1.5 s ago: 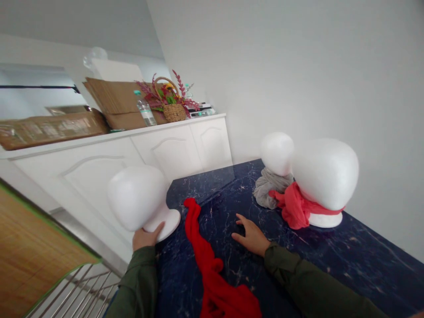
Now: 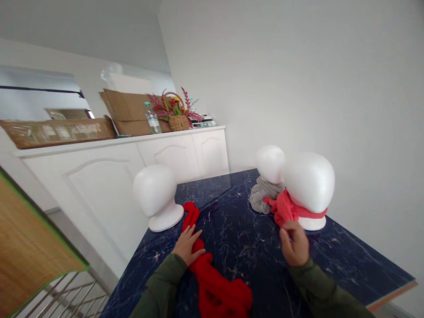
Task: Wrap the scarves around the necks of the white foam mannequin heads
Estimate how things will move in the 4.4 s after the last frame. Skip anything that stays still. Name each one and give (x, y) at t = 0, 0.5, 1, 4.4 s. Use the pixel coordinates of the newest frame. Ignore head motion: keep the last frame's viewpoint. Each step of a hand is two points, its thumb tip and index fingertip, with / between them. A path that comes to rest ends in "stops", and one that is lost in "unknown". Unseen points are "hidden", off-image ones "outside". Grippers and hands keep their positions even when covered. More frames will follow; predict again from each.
white foam mannequin head: (309, 185) (310, 185) (296, 183) (228, 205)
bright red scarf: (209, 276) (199, 284) (178, 262) (166, 274)
coral pink scarf: (285, 208) (285, 208) (278, 211) (200, 267)
left hand: (204, 252)/(202, 233) (192, 240)/(193, 229) (222, 278)/(211, 293) (173, 238)/(173, 230)
right hand: (282, 231)/(282, 228) (322, 215)/(321, 217) (320, 215)/(324, 215) (219, 306)/(196, 294)

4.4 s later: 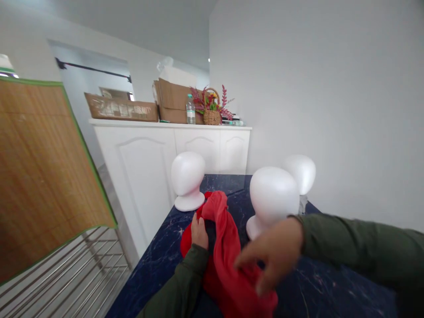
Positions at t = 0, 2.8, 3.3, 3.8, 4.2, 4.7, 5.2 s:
white foam mannequin head: (274, 198) hidden (156, 199) stops
white foam mannequin head: (301, 174) (304, 176) (311, 175) (315, 177) (303, 177) (291, 173) (288, 175)
coral pink scarf: (228, 247) (223, 237) stops
gray scarf: (303, 205) (285, 203) (285, 198) (284, 201) (284, 201) (281, 202) (280, 204)
right hand: (262, 277)/(241, 263) (302, 207)/(311, 207) (275, 212)/(276, 215) (279, 209)/(279, 214) (304, 199)/(309, 203) (297, 194)/(297, 199) (299, 199)/(296, 200)

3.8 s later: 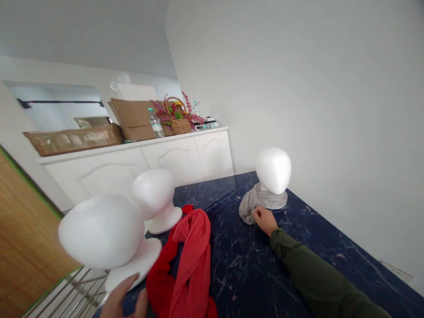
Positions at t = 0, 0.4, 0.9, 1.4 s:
white foam mannequin head: (274, 173) (270, 172) (259, 171) (256, 174)
left hand: (144, 291)/(136, 270) (244, 225)/(238, 210) (252, 219)/(251, 212) (244, 214)/(246, 214)
right hand: (254, 211)/(255, 216) (281, 194)/(289, 195) (274, 189)/(278, 193) (277, 194)/(275, 195)

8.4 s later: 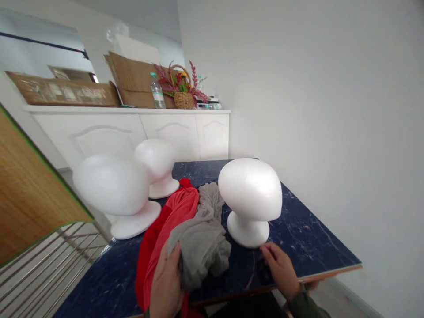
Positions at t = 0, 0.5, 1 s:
gray scarf: (201, 240) (220, 262) (251, 259)
right hand: (262, 247)/(258, 249) (243, 248)/(231, 250) (307, 250)/(290, 248)

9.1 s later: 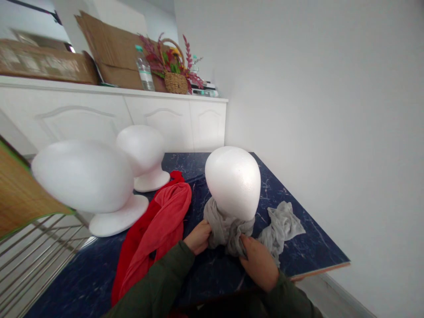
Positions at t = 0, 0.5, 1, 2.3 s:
gray scarf: (232, 232) (227, 237) (222, 228) (228, 234)
right hand: (241, 257)/(237, 237) (233, 235)/(234, 225) (212, 253)/(216, 241) (233, 243)/(237, 225)

